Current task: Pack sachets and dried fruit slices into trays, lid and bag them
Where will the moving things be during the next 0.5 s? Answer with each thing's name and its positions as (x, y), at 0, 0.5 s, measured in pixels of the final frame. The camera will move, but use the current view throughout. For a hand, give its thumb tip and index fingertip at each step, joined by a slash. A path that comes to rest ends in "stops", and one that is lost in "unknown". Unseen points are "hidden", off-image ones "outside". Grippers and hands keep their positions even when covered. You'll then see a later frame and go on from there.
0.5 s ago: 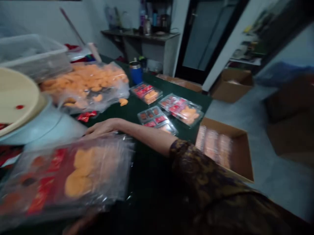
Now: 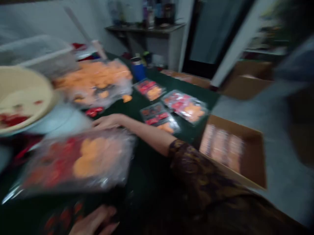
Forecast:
stack of bagged snack trays: (76, 161) (108, 145)

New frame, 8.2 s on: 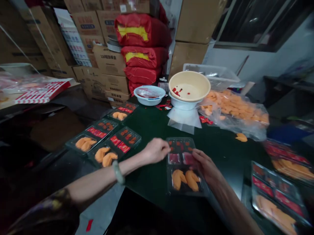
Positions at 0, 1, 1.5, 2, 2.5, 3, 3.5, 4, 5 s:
snack tray with dark red sachets: (183, 166) (181, 157) (180, 133) (189, 207) (185, 206) (184, 195) (182, 151) (170, 148) (157, 120)
snack tray with bright red sachets: (116, 147) (116, 147) (116, 147) (116, 147) (116, 147) (116, 147) (116, 147) (116, 147) (122, 151)
clear plastic bag: hidden (185, 128) (183, 128) (198, 146) (190, 154) (184, 146) (182, 144) (170, 146) (157, 119)
left hand: (169, 149)/(169, 152) (183, 125)/(179, 125) (185, 138)/(184, 140) (184, 151)/(183, 155) (174, 174)/(175, 175) (169, 170)/(177, 167) (173, 173)/(173, 173) (161, 183)/(162, 186) (119, 152)/(114, 143)
right hand: (189, 153)/(193, 152) (189, 136)/(188, 135) (195, 144)/(195, 138) (212, 187)/(211, 174) (210, 199)/(214, 192) (189, 226)/(194, 188) (184, 177)/(190, 168) (170, 164)/(168, 167) (133, 148)/(133, 148)

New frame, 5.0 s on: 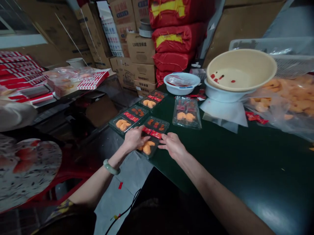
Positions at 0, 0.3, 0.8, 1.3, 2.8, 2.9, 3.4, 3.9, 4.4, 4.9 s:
snack tray with bright red sachets: (152, 136) (167, 153) (249, 179) (247, 189) (241, 232) (240, 233) outside (233, 221) (225, 192) (230, 188)
clear plastic bag: hidden hidden (226, 121) (241, 133) (254, 162) (256, 162) (260, 165) (256, 163) (240, 157) (250, 159)
left hand: (149, 136)/(145, 128) (163, 153)/(157, 142) (217, 133)/(217, 128) (234, 138)/(222, 134) (221, 159)/(218, 162) (226, 163)/(218, 160) (216, 160)/(218, 158) (213, 162)/(216, 162) (207, 168)/(208, 169) (218, 169)/(216, 173)
right hand: (163, 135)/(163, 135) (175, 140)/(175, 145) (272, 172)/(276, 173) (262, 169)/(257, 166) (274, 219)/(261, 195) (270, 216)/(258, 193) (277, 221)/(266, 196) (267, 215)/(261, 197) (249, 185)/(250, 179) (228, 221)/(230, 198)

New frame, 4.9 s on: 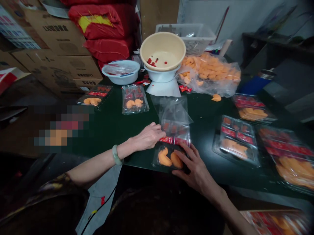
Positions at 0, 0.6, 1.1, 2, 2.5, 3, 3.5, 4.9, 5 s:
snack tray with bright red sachets: (172, 146) (162, 122) (149, 133) (152, 134) (152, 133) (153, 131) (154, 130) (132, 99) (132, 98)
clear plastic bag: (175, 119) (161, 119) (149, 131) (152, 132) (153, 131) (154, 129) (154, 129) (132, 97) (132, 96)
left hand: (161, 137)/(162, 141) (161, 151)/(161, 153) (139, 161)/(133, 151) (129, 154)/(121, 146) (122, 149)/(126, 148) (127, 146)/(128, 144) (116, 154)/(122, 151) (131, 98)/(131, 99) (130, 98)/(129, 99)
right hand: (175, 169)/(174, 153) (165, 141)/(168, 143) (151, 150)/(153, 153) (139, 147)/(141, 145) (139, 145)/(140, 145) (138, 145)/(139, 145) (142, 144)/(140, 144) (134, 110)/(134, 102) (133, 108)/(132, 98)

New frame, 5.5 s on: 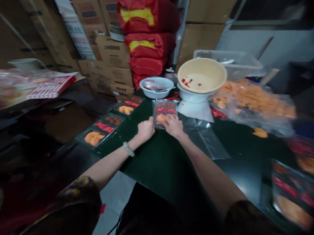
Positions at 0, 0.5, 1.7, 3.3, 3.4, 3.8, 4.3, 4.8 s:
lidded snack tray with red sachets: (292, 196) (292, 196) outside outside outside outside (226, 232) (223, 225)
clear plastic bag: (212, 142) (212, 142) (207, 137) (216, 159) (220, 161) (238, 163) (247, 173) (224, 157)
left hand: (151, 125)/(152, 121) (204, 150)/(205, 146) (210, 156)/(209, 158) (213, 177)/(211, 179) (217, 178)/(213, 181) (234, 192)/(229, 196) (209, 166)/(206, 170) (202, 169)/(204, 172)
right hand: (162, 122)/(162, 116) (247, 146)/(246, 136) outside outside outside/(249, 233) outside/(245, 202) outside/(255, 210) outside/(255, 210)

